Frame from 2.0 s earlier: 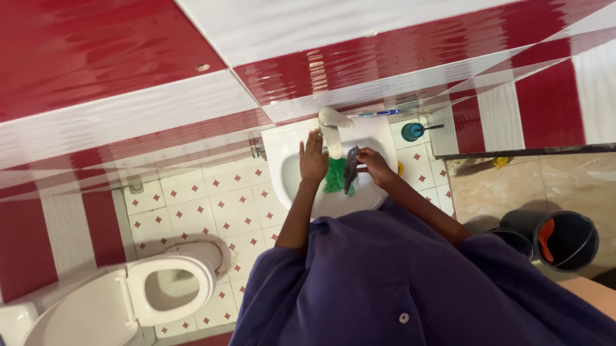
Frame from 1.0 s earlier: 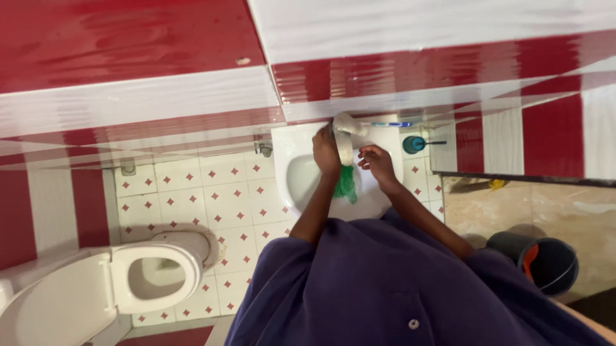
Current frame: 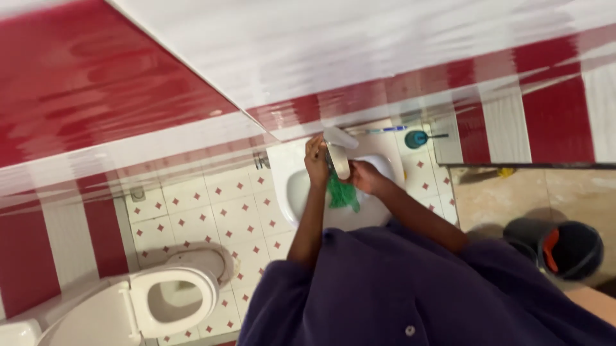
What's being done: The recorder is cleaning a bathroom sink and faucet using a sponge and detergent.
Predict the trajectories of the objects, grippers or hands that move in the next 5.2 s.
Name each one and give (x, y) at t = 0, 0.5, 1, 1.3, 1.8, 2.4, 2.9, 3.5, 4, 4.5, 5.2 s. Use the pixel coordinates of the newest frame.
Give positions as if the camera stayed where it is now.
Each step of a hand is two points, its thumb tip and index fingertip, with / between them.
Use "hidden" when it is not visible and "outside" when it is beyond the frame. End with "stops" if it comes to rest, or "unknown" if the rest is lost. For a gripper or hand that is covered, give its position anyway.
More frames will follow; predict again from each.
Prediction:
grey steel wool scrubber: (325, 154) (326, 158) (320, 154) (320, 155) (328, 140) (324, 142) (326, 150) hidden hidden (317, 156) (327, 167)
metal faucet lever: (341, 137) (341, 137) (331, 141) (332, 146) (340, 148) (336, 150) (335, 150) (336, 154) (335, 152) (331, 150) (336, 147)
left hand: (323, 143)/(321, 135) (325, 154)/(322, 147) (323, 155)/(317, 143) (317, 149)/(317, 140) (328, 152)/(330, 138) (329, 152)/(327, 140) (328, 153)/(327, 143) (327, 158)/(331, 146) (328, 156)/(330, 146) (318, 154)/(315, 146) (321, 150)/(320, 143)
right hand: (348, 158)/(340, 161) (355, 163)/(359, 168) (345, 152)/(336, 141) (347, 168)/(335, 156) (347, 164)/(339, 150) (343, 165)/(337, 154) (345, 166)/(339, 156) (349, 167)/(347, 163) (348, 169)/(345, 164) stops

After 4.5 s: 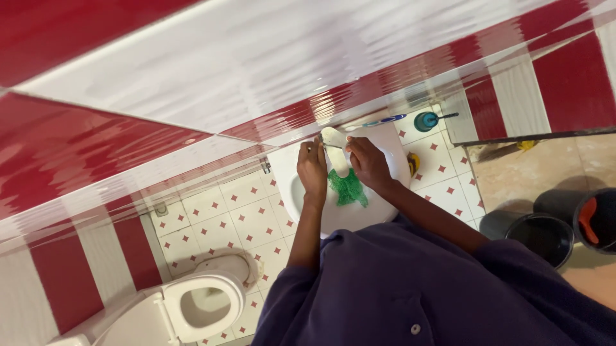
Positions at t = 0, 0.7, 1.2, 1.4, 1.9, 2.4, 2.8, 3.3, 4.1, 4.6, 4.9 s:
grey steel wool scrubber: (321, 146) (335, 158) (340, 149) (338, 155) (323, 151) (321, 150) (329, 133) (338, 141) (337, 145) (323, 138) (331, 142)
metal faucet lever: (335, 138) (338, 135) (337, 129) (335, 133) (332, 139) (331, 139) (336, 135) (338, 133) (333, 132) (326, 124) (342, 126)
left hand: (321, 144)/(318, 136) (327, 141)/(326, 134) (329, 133)/(327, 127) (327, 139)/(325, 133) (335, 157)/(331, 151) (323, 145)/(318, 140) (327, 138)/(326, 131) (333, 142)/(332, 136) (335, 144)/(332, 141) (325, 137)/(321, 132) (332, 143)/(326, 141)
right hand: (352, 154)/(349, 149) (351, 154)/(346, 147) (350, 150)/(344, 145) (352, 156)/(343, 149) (352, 153)/(341, 151) (346, 152)/(336, 149) (352, 149)/(343, 144) (351, 151)/(340, 141) (349, 147)/(334, 140) (339, 151)/(325, 135) (338, 154)/(335, 136)

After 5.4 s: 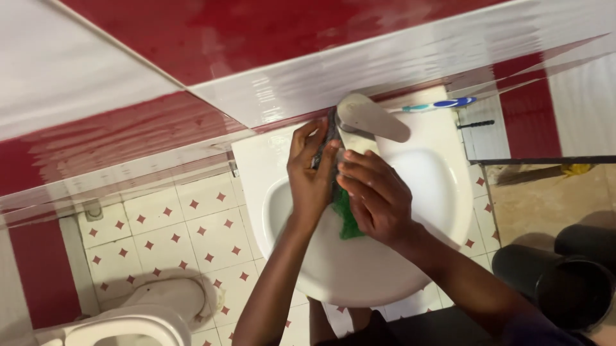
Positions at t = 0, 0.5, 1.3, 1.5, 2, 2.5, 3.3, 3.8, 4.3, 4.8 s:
grey steel wool scrubber: (330, 139) (326, 146) (341, 147) (342, 143) (341, 144) (341, 158) (413, 202) (399, 180) (342, 177) (341, 179)
metal faucet lever: (372, 117) (372, 117) (372, 117) (372, 117) (372, 117) (372, 117) (372, 117) (336, 157) (320, 151) (340, 165)
left hand: (336, 143)/(328, 125) (329, 157)/(324, 140) (344, 162)/(336, 142) (344, 159)/(336, 134) (338, 155)/(338, 134) (340, 172)/(337, 150) (403, 218)/(400, 213) (335, 188)/(340, 184) (323, 180)/(323, 174) (341, 203)/(340, 188)
right hand: (352, 183)/(342, 177) (356, 180)/(342, 179) (368, 190)/(356, 189) (366, 194)/(353, 195) (373, 197)/(365, 189) (407, 191)/(390, 170) (420, 219)/(405, 176) (411, 175)/(410, 169) (344, 174)/(346, 148) (342, 170)/(346, 149)

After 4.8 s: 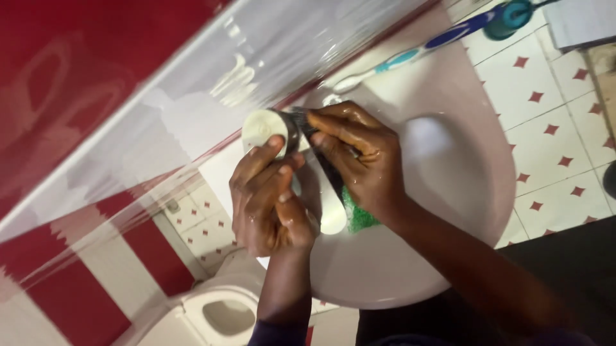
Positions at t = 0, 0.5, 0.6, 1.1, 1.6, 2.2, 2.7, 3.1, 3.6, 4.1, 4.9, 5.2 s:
grey steel wool scrubber: (316, 144) (321, 150) (314, 141) (302, 150) (291, 157) (278, 149) (297, 174) (360, 197) (362, 219) (334, 127) (300, 154) (315, 130)
metal faucet lever: (264, 137) (256, 133) (255, 134) (253, 133) (276, 134) stops
left hand: (274, 184)/(281, 163) (268, 184)/(276, 165) (266, 180)/(275, 160) (274, 186)/(277, 165) (329, 200)/(299, 130) (290, 227)/(246, 139) (310, 228)/(269, 127) (343, 204)/(320, 110) (334, 204)/(342, 102) (320, 205)/(326, 108) (273, 190)/(275, 179) (250, 175)/(238, 156)
right hand: (316, 133)/(309, 107) (322, 124)/(308, 102) (314, 137)/(306, 117) (331, 137)/(329, 125) (290, 151)/(302, 143) (276, 175)/(279, 151) (294, 176)/(294, 139) (356, 199)/(349, 179) (366, 211)/(368, 202) (342, 144)/(336, 129) (334, 135)/(331, 116) (298, 133)/(288, 115)

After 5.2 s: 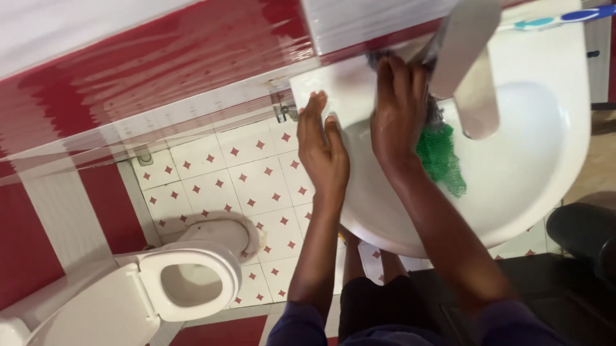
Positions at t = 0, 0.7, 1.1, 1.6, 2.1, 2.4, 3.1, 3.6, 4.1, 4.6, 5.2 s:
grey steel wool scrubber: (409, 86) (365, 97) (388, 107) (357, 123) (386, 94) (405, 82) (395, 75) (487, 102) (575, 136) (565, 73) (421, 57)
blue and white toothbrush: (551, 21) (551, 21) (551, 21) (551, 21) (551, 21) (551, 21) (551, 21) (551, 21) (551, 21) (536, 147) (501, 150)
left hand: (327, 117)/(318, 93) (316, 122)/(306, 92) (322, 127)/(315, 94) (306, 141)/(293, 110) (358, 130)/(349, 100) (365, 129)/(358, 105) (361, 132)/(356, 114) (360, 133)/(355, 111) (514, 109)/(536, 71) (484, 162)/(505, 144) (441, 140)/(461, 128)
right hand: (386, 85)/(385, 62) (334, 115)/(324, 87) (360, 113)/(360, 83) (344, 140)/(329, 121) (384, 114)/(383, 86) (401, 111)/(407, 86) (398, 108)/(401, 77) (440, 123)/(455, 90) (581, 135)/(595, 108) (583, 99)/(575, 69) (433, 82)/(419, 65)

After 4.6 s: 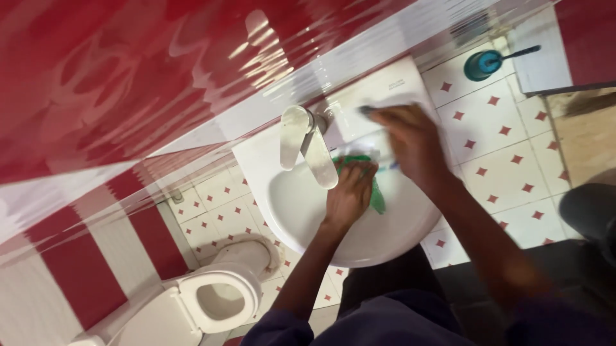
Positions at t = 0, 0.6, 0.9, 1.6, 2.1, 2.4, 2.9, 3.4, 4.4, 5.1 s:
grey steel wool scrubber: (373, 114) (295, 109) (299, 100) (276, 112) (286, 104) (344, 71) (358, 63) (351, 67) (342, 66) (358, 66)
blue and white toothbrush: (378, 166) (345, 173) (338, 165) (337, 170) stops
left hand: (367, 179)/(375, 164) (325, 166)/(332, 156) (326, 146)/(326, 139) (323, 138)/(318, 131) (324, 138)/(323, 131) (321, 134)/(324, 128) (320, 132)/(323, 127) (316, 131)/(317, 127) (313, 133)/(308, 119) (319, 134)/(316, 120)
right hand: (396, 130)/(374, 112) (308, 124)/(295, 114) (316, 116)/(310, 108) (297, 123)/(288, 117) (304, 121)/(299, 115) (361, 80)/(345, 67) (371, 80)/(358, 61) (353, 90)/(343, 78) (354, 85)/(345, 66) (368, 74)/(361, 61)

